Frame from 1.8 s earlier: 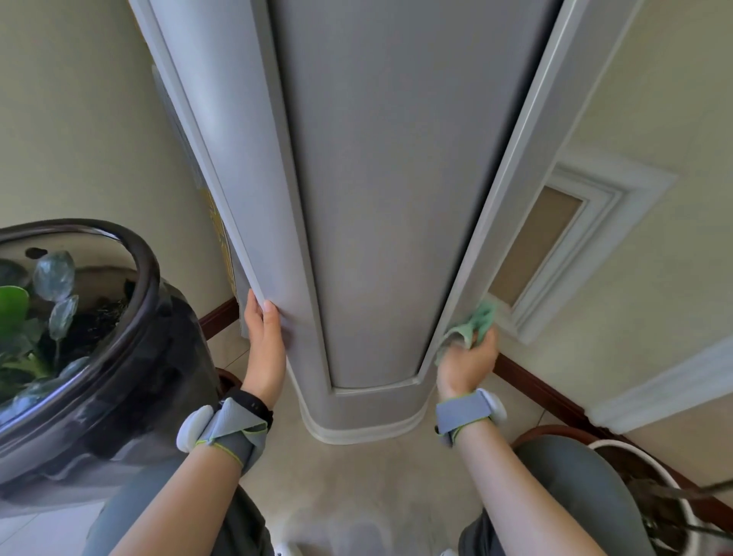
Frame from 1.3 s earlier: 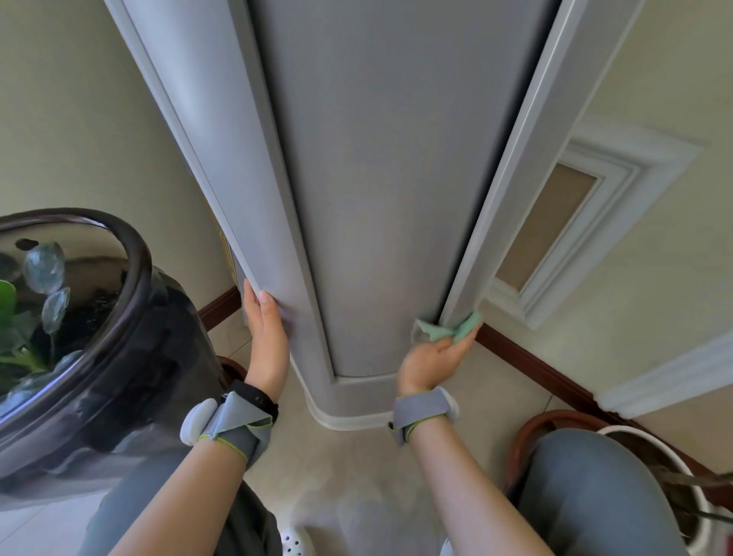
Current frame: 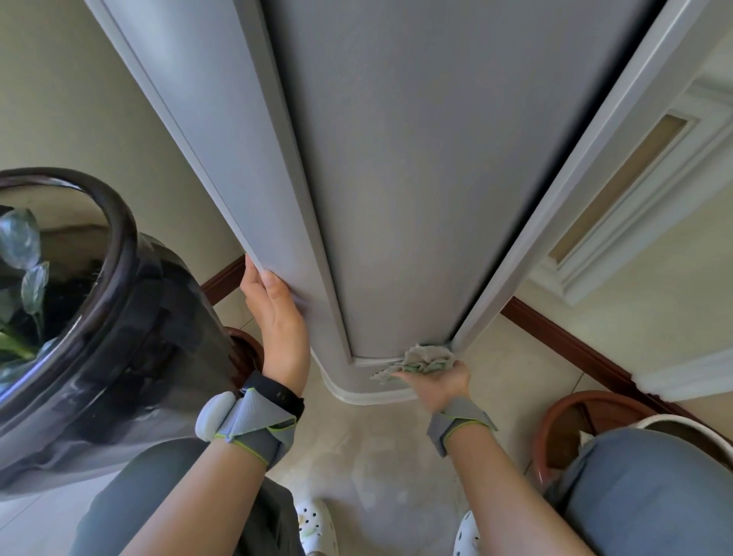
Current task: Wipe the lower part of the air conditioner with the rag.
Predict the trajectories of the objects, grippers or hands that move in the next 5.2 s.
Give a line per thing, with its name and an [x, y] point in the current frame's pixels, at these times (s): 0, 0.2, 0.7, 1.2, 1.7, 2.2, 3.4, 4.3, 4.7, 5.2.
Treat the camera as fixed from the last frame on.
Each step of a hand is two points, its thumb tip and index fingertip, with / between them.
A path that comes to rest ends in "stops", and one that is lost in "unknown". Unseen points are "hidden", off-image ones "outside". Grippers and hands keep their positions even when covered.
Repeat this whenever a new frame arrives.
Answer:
green cleaning rag: [421, 361] [473, 342] [364, 364] [348, 346] [395, 368] [419, 357] [417, 387] [398, 406] [406, 407] [396, 400]
left hand: [264, 275]/[258, 265] [262, 276]/[256, 261] [264, 273]/[258, 252] [268, 268]/[268, 247] [263, 273]/[252, 247] [267, 270]/[264, 249] [328, 354]/[341, 373] [375, 350]/[386, 349] [390, 365]/[394, 366] [394, 361]/[387, 360]
right hand: [447, 358]/[431, 338] [493, 324]/[482, 316] [389, 348]/[373, 349] [349, 342]/[326, 331] [404, 345]/[401, 334] [439, 352]/[421, 342] [421, 366]/[422, 383] [415, 394]/[419, 408] [427, 405]/[441, 378] [391, 418]/[387, 401]

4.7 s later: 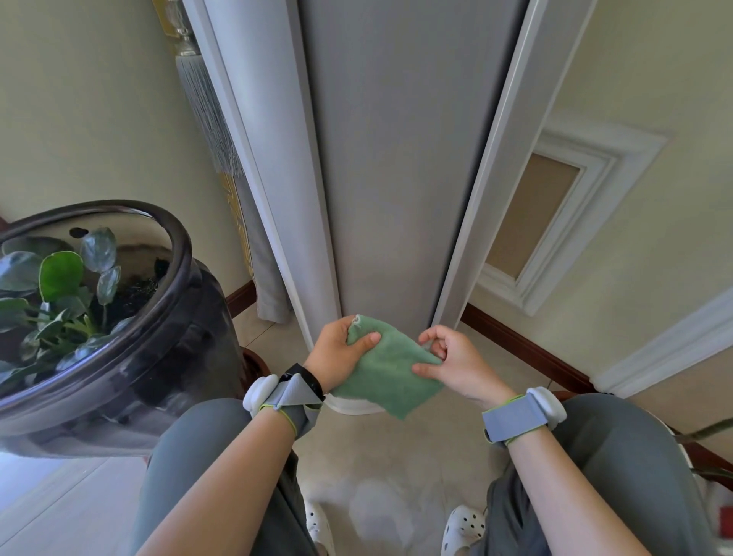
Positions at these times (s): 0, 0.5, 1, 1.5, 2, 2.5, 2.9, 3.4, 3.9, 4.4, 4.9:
green cleaning rag: [391, 367] [383, 359] [424, 354] [394, 360] [399, 360] [409, 358] [369, 367] [374, 364] [346, 351] [347, 350] [341, 304]
left hand: [378, 334]/[380, 335] [381, 334]/[376, 336] [343, 339]/[345, 349] [315, 317]/[301, 321] [323, 318]/[323, 321] [323, 316]/[324, 314] [325, 317]/[325, 312] [325, 317]/[324, 312] [311, 312]/[322, 318] [297, 284]/[316, 307] [296, 279]/[320, 299]
right hand: [406, 368]/[415, 346] [378, 365]/[376, 355] [425, 346]/[426, 339] [411, 378]/[397, 350] [410, 378]/[400, 350] [412, 379]/[409, 349] [382, 382]/[370, 353] [380, 378]/[370, 353] [349, 353]/[346, 333] [353, 351]/[345, 336] [346, 304]/[342, 284]

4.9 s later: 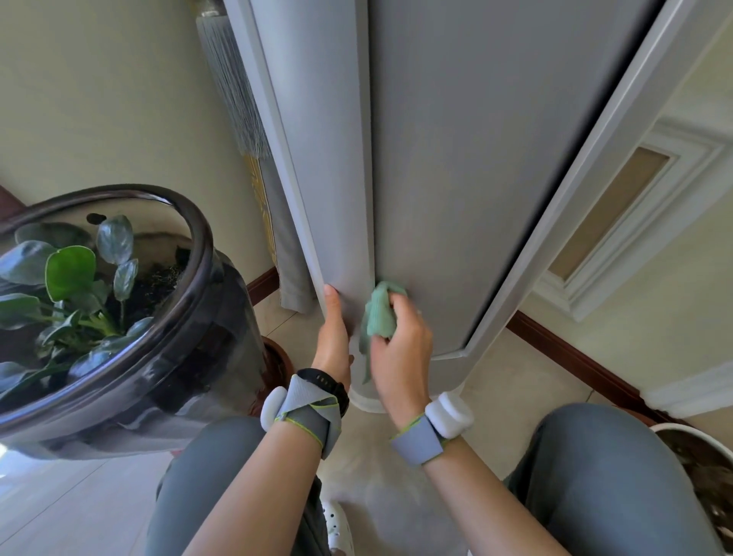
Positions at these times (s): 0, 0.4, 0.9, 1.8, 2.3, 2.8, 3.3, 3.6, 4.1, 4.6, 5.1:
green cleaning rag: [379, 314] [379, 307] [380, 249] [376, 131] outside outside hidden hidden hidden hidden hidden
left hand: [328, 282]/[352, 302] [329, 281]/[351, 299] [314, 258]/[329, 262] [304, 34]/[264, 91] [312, 41]/[261, 89] outside unknown
right hand: [384, 314]/[380, 291] [384, 307]/[379, 289] [384, 267]/[383, 233] [384, 175]/[383, 106] [391, 53]/outside outside unknown

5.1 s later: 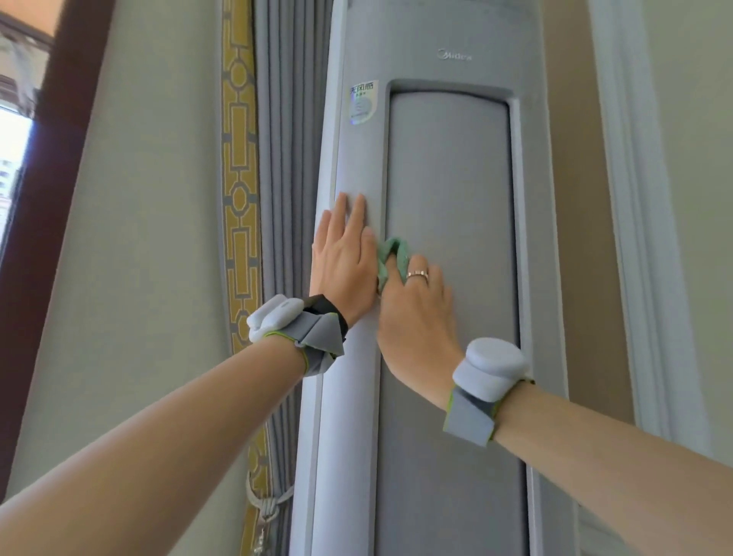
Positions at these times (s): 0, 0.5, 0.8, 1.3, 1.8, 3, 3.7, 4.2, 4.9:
green cleaning rag: [393, 259] [392, 207] [393, 114] [392, 108] [428, 99] [433, 107] [496, 146] [501, 185] [516, 182]
left hand: [362, 227]/[357, 193] [361, 187]/[360, 157] [366, 192]/[360, 157] [385, 181]/[360, 146] [384, 183]/[359, 147] [384, 184]/[359, 147] [384, 185]/[359, 148] [383, 185]/[358, 149] [383, 186]/[359, 154]
right hand: [398, 297]/[390, 247] [401, 233]/[392, 196] [398, 138]/[398, 131] [410, 139]/[399, 114] [437, 82]/[429, 75] [447, 93]/[434, 79] [522, 141]/[513, 136] [520, 178]/[508, 177] [545, 167]/[515, 173]

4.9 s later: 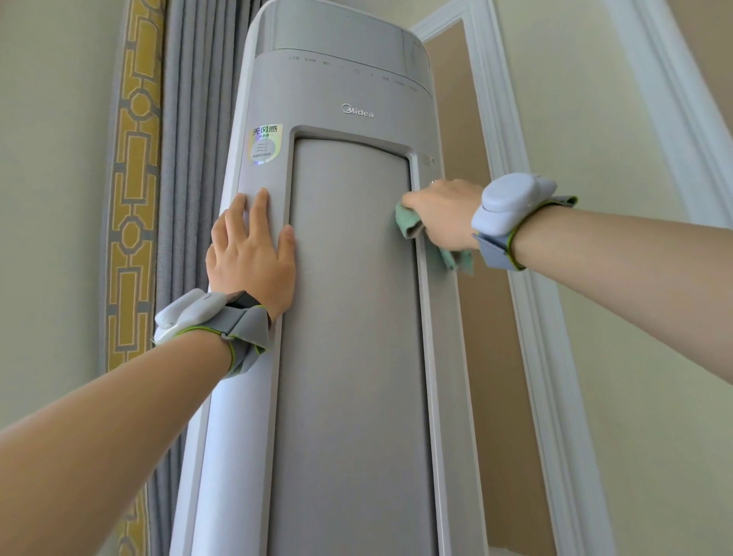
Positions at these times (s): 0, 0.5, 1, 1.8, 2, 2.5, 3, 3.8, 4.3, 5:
green cleaning rag: [416, 227] [423, 290] [428, 348] [436, 392] [454, 503] outside outside outside outside outside
left hand: [283, 226]/[259, 192] [282, 240]/[260, 199] [278, 326]/[263, 275] [275, 395]/[260, 337] [273, 405]/[258, 346] [270, 466]/[218, 398] [273, 534]/[193, 472] [272, 544]/[194, 481] outside outside
right hand: [439, 215]/[415, 219] [444, 276]/[421, 285] [456, 324]/[431, 346] [459, 373]/[437, 377] [461, 468]/[454, 487] [475, 529]/[472, 547] [473, 552]/outside outside outside outside

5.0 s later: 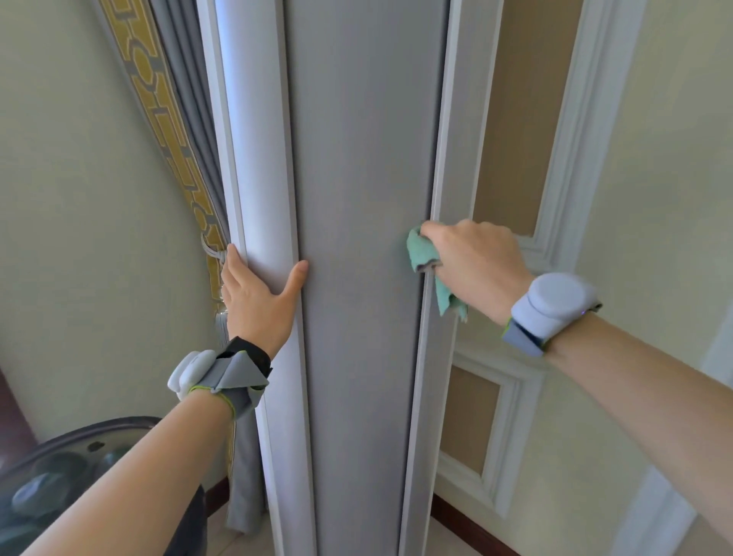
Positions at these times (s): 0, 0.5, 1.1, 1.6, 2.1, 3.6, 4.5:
green cleaning rag: [428, 261] [423, 301] [415, 338] [417, 361] [413, 390] [403, 490] outside
left hand: [301, 260]/[228, 243] [299, 268]/[229, 249] [306, 360]/[240, 342] [307, 361]/[242, 343] [307, 404]/[247, 380] [313, 481]/[261, 454] [313, 480]/[260, 454]
right hand: [452, 253]/[434, 241] [439, 293]/[426, 284] [438, 348]/[426, 323] [447, 379]/[429, 347] [434, 406]/[421, 376] [412, 518]/[410, 472] outside/[400, 543]

